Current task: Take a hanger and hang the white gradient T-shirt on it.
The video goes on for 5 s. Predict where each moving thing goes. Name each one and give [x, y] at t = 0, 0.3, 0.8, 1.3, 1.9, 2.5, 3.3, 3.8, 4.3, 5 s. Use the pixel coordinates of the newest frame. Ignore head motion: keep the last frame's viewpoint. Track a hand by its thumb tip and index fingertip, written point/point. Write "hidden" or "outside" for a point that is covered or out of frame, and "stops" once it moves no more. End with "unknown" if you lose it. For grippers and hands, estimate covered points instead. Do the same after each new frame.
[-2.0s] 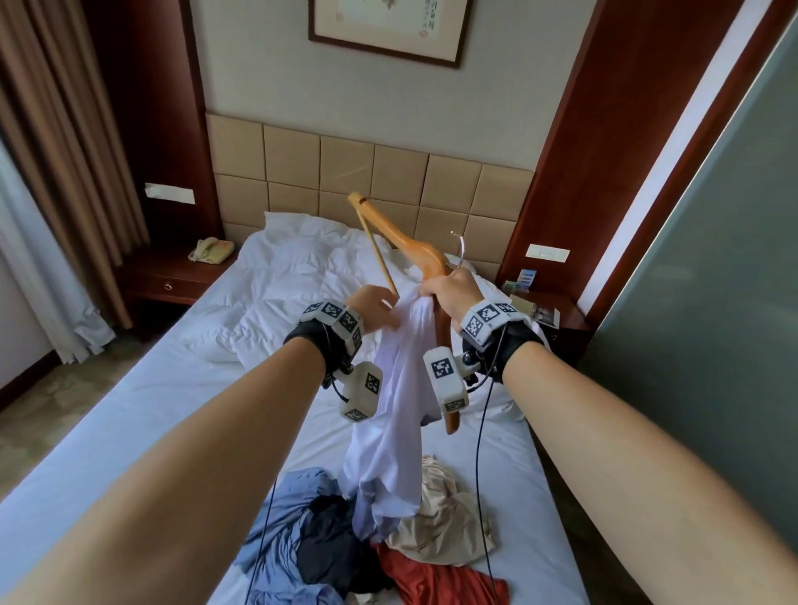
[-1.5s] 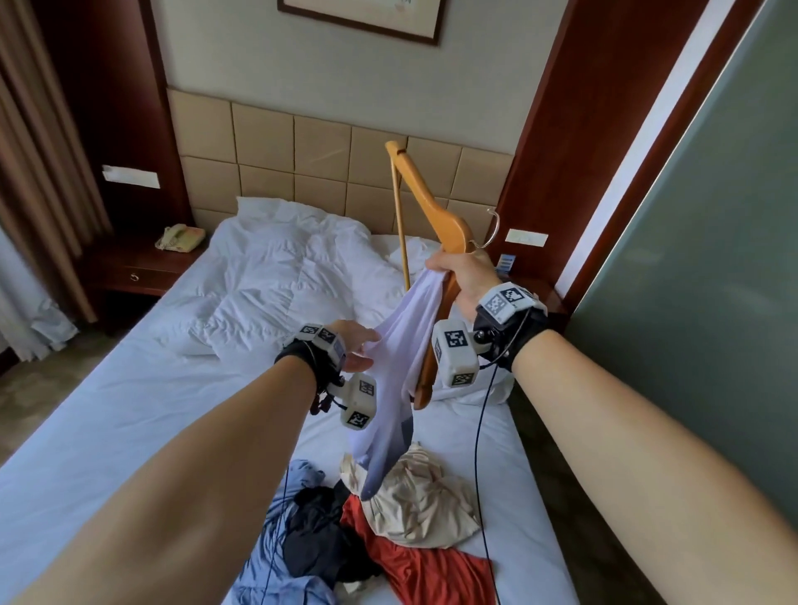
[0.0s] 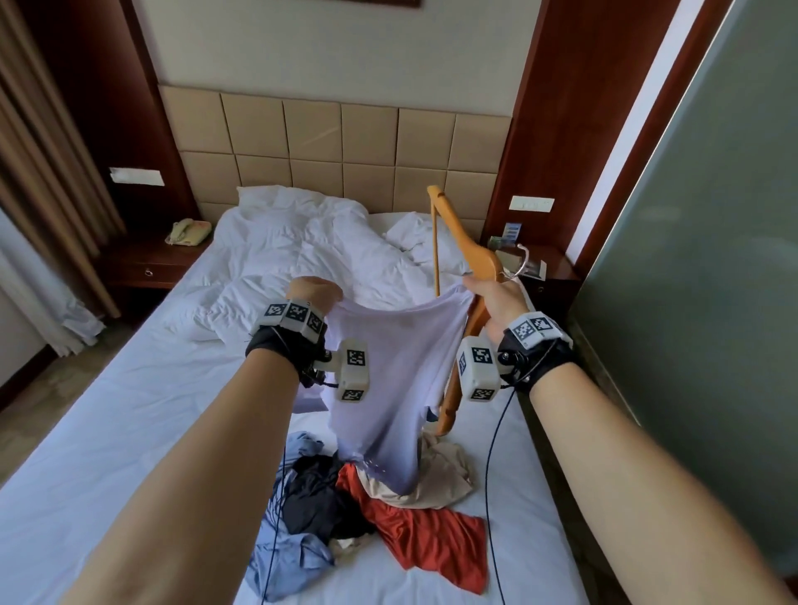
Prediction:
white gradient T-shirt: [389, 374] [457, 406] [500, 446] [495, 431] [459, 413] [377, 421] [281, 472] [277, 484] [288, 486] [290, 441]
wooden hanger: [483, 264] [481, 269] [539, 265] [532, 278] [483, 262] [452, 267] [406, 363] [389, 364] [384, 369] [355, 325]
left hand: [337, 297]/[340, 296] [456, 308]/[458, 296] [519, 301]/[502, 305] [504, 268]/[499, 284] [453, 288]/[440, 304] [361, 284]/[363, 294] [234, 321]/[247, 329] [235, 321]/[246, 332] [264, 323]/[272, 331] [313, 310]/[310, 324]
right hand: [462, 284]/[464, 289] [456, 292]/[460, 296] [515, 300]/[529, 280] [514, 315]/[530, 301] [469, 288]/[480, 277] [438, 274]/[443, 272] [414, 339]/[406, 363] [397, 339]/[395, 361] [388, 340]/[388, 366] [353, 345]/[357, 321]

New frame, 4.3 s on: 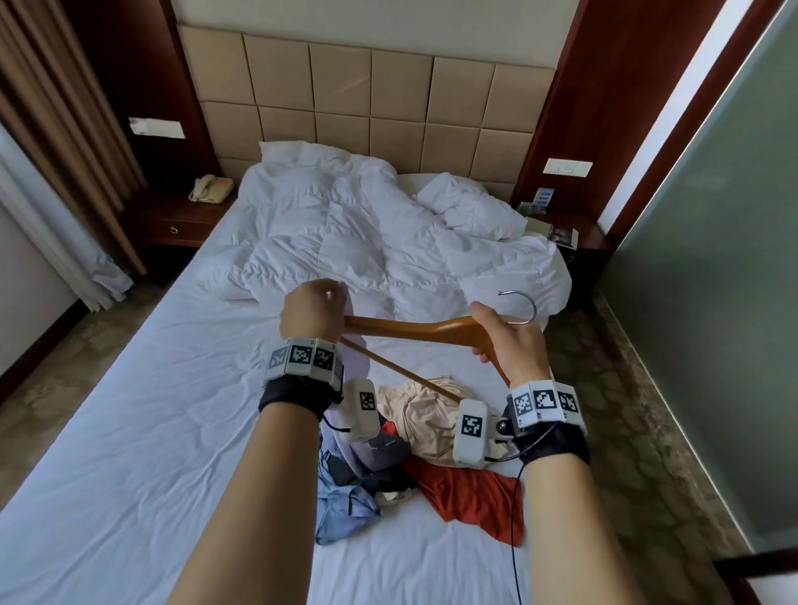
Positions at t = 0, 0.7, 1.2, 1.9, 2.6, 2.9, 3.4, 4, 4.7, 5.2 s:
white gradient T-shirt: [368, 443] [370, 400] [416, 356] [503, 351] [558, 342] [570, 344] [566, 349] [575, 333] [593, 337] [602, 336]
wooden hanger: [468, 332] [437, 286] [467, 218] [559, 200] [609, 209] [645, 208] [631, 194] [659, 174] [661, 183] [623, 180]
left hand: [339, 281]/[345, 290] [391, 269]/[387, 284] [435, 196]/[426, 215] [599, 171]/[560, 201] [649, 189]/[615, 190] [693, 184]/[621, 186] [651, 166]/[604, 178] [668, 140]/[629, 162] [681, 139]/[634, 169] [666, 141]/[624, 163]
right hand: [474, 303]/[471, 329] [433, 307]/[439, 282] [467, 238]/[462, 219] [540, 221]/[536, 211] [638, 217]/[615, 197] [626, 220]/[653, 204] [636, 233]/[642, 255] [676, 252]/[682, 264] [687, 238]/[692, 254] [674, 197]/[643, 206]

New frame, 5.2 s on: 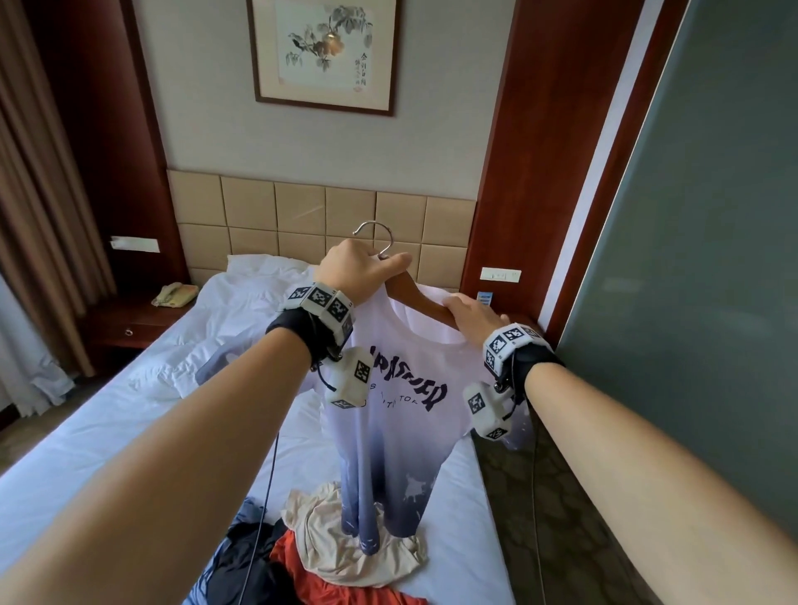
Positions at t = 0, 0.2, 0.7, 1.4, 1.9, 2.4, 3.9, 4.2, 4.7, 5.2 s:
white gradient T-shirt: [397, 412] [388, 414] [361, 414] [294, 413] [267, 415] [266, 435] [266, 451] [274, 454] [273, 462] [319, 482]
wooden hanger: [398, 284] [387, 283] [369, 269] [367, 257] [360, 276] [334, 290] [261, 324] [275, 331] [288, 335] [350, 368]
left hand: [407, 257]/[365, 273] [395, 254]/[355, 273] [366, 239]/[354, 277] [270, 265]/[259, 292] [216, 293]/[215, 309] [220, 310]/[226, 320] [252, 340]/[238, 334] [267, 346]/[254, 341] [278, 353]/[257, 346] [341, 385]/[325, 375]
right hand: [449, 297]/[443, 303] [404, 292]/[402, 286] [396, 295]/[391, 286] [371, 276]/[394, 283] [359, 290]/[376, 303] [334, 313]/[355, 322] [386, 373]/[382, 383] [365, 371]/[354, 381] [328, 377]/[350, 381] [375, 408]/[384, 405]

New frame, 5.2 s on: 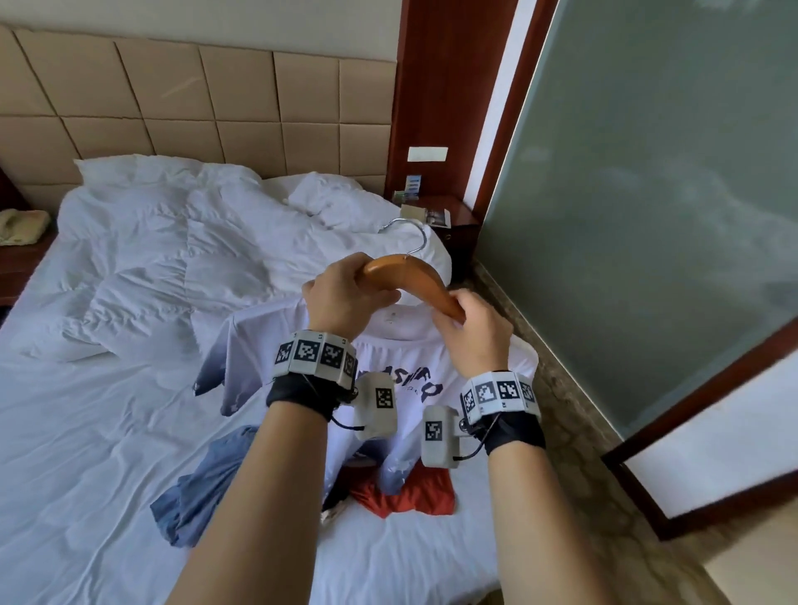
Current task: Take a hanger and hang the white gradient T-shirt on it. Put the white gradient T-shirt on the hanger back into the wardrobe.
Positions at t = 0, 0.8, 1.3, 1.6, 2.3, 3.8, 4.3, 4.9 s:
white gradient T-shirt: [401, 393] outside outside outside outside outside outside outside
wooden hanger: [399, 272] outside outside outside outside outside outside outside
left hand: [398, 292]/[377, 286] [781, 408]/[755, 403] outside outside outside outside outside outside
right hand: [434, 309]/[440, 304] outside outside outside outside outside outside outside

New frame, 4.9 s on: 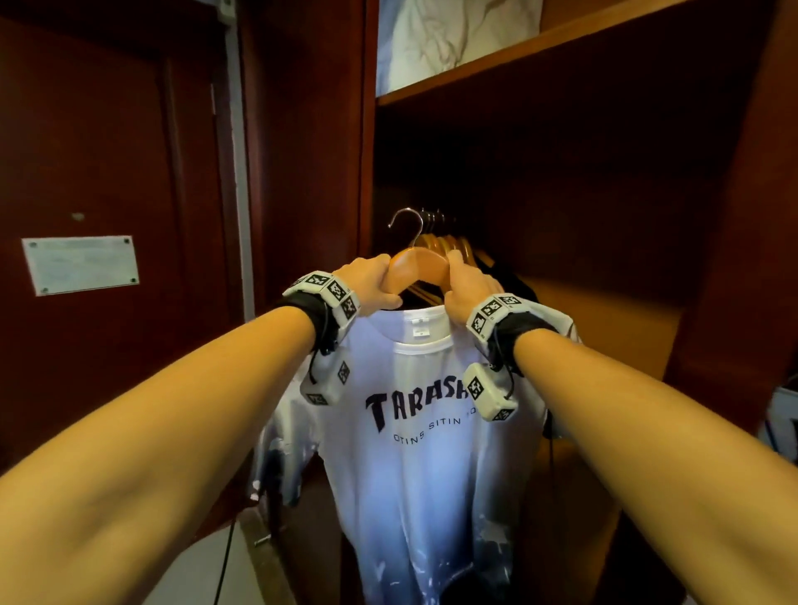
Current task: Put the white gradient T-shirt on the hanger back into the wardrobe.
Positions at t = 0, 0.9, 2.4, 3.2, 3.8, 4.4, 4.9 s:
white gradient T-shirt: [424, 449] [547, 404] [485, 347] [454, 338] [449, 342] [436, 345] [436, 345]
wooden hanger: [418, 266] [540, 295] [493, 241] [473, 233] [473, 241] hidden hidden
left hand: [401, 300]/[389, 282] [485, 280]/[478, 280] [467, 237]/[465, 231] [452, 230]/[446, 210] [452, 233]/[453, 209] stops
right hand: [456, 291]/[451, 270] [560, 303]/[560, 290] [503, 257]/[510, 251] [484, 247]/[488, 221] [476, 251]/[481, 245] [468, 253]/[477, 256] [460, 265]/[475, 256]

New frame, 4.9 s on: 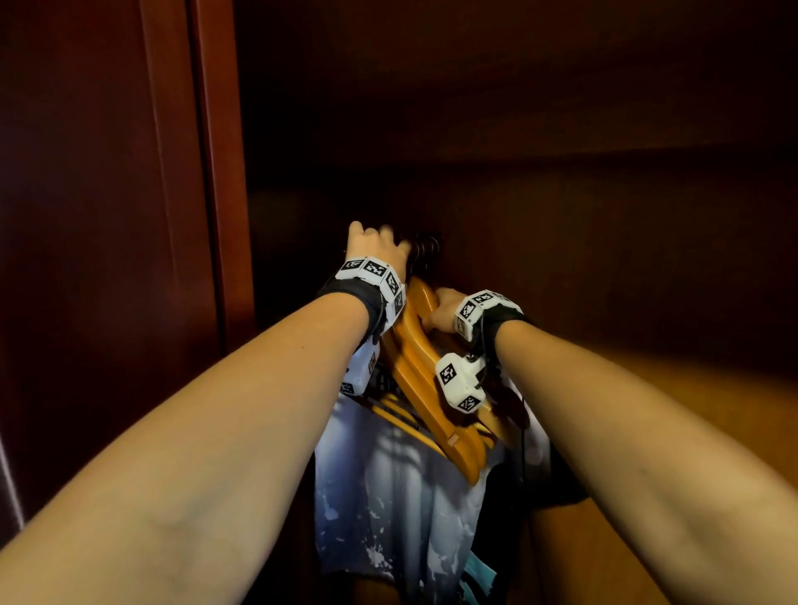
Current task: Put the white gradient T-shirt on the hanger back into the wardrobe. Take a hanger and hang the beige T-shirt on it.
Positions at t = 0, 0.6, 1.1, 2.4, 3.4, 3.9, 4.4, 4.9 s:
wooden hanger: [421, 299] [437, 283] [491, 273] hidden hidden hidden hidden hidden
left hand: [401, 283]/[399, 241] [414, 271]/[398, 241] [482, 289]/[455, 251] unknown
right hand: [418, 327]/[434, 306] [443, 299]/[449, 289] [492, 294]/[508, 293] unknown

